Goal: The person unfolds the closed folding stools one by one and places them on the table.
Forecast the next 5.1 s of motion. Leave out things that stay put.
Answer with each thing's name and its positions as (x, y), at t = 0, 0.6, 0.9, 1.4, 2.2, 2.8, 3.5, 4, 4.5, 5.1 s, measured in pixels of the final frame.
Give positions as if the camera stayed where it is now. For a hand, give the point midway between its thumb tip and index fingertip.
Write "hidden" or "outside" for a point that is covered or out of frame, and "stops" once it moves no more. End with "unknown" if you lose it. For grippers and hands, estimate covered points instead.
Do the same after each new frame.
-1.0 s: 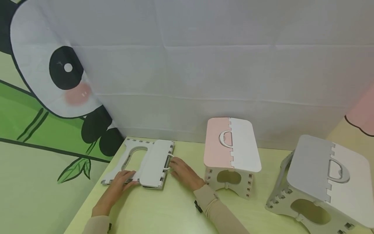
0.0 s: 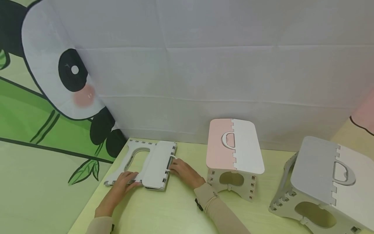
white and gray folding stool: (146, 164) (145, 166) (146, 167) (145, 169) stops
left hand: (134, 178) (135, 180) (135, 182) (135, 183) (136, 185) (135, 186) (136, 186) (135, 187) stops
right hand: (164, 171) (165, 172) (165, 173) (165, 175) (166, 175) (170, 165) (171, 166) (171, 167) (171, 165) (170, 164)

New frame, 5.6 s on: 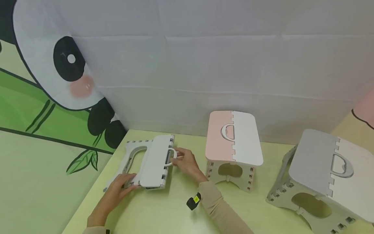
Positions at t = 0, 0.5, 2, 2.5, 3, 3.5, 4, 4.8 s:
left hand: (132, 181) (132, 182) (134, 182) (135, 182) (135, 183) (137, 183) (140, 185) (141, 187)
right hand: (168, 154) (167, 152) (166, 145) (164, 142) (163, 140) (162, 138) (160, 136) (155, 134)

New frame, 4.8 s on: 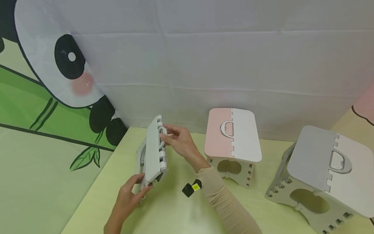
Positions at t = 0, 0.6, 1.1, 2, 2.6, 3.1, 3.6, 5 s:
left hand: (144, 182) (147, 182) (149, 181) (153, 180) (155, 180) stops
right hand: (157, 130) (153, 129) (151, 128) (145, 127) (141, 128) (137, 129) (132, 131) (140, 134)

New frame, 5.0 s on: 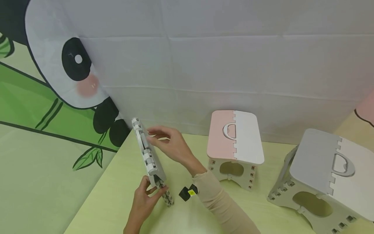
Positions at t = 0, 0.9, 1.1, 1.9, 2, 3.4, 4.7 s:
right hand: (143, 135) (153, 146) (155, 149) (160, 161) (160, 162) (159, 181) (158, 182)

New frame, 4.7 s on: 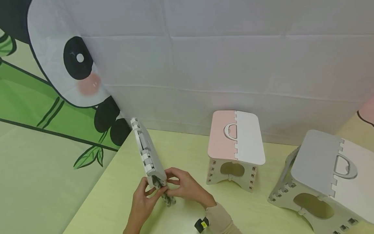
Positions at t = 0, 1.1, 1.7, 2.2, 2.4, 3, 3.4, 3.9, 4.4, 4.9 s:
left hand: (156, 182) (154, 183) (153, 184) (152, 185) (151, 185) (149, 187) (147, 187) (146, 189) stops
right hand: (159, 182) (165, 177) (167, 175) (169, 174) (169, 174) (169, 173) (169, 173) (170, 172) stops

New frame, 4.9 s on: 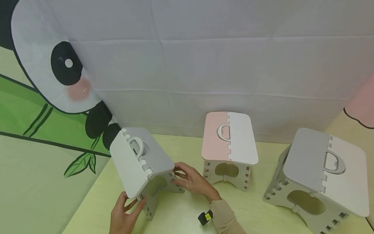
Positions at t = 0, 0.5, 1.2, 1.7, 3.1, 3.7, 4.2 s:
left hand: (137, 194) (135, 195) (134, 195) (134, 195) (120, 189) (126, 184) (132, 182)
right hand: (166, 174) (166, 174) (166, 175) (166, 173) (166, 164) (161, 167) (156, 168)

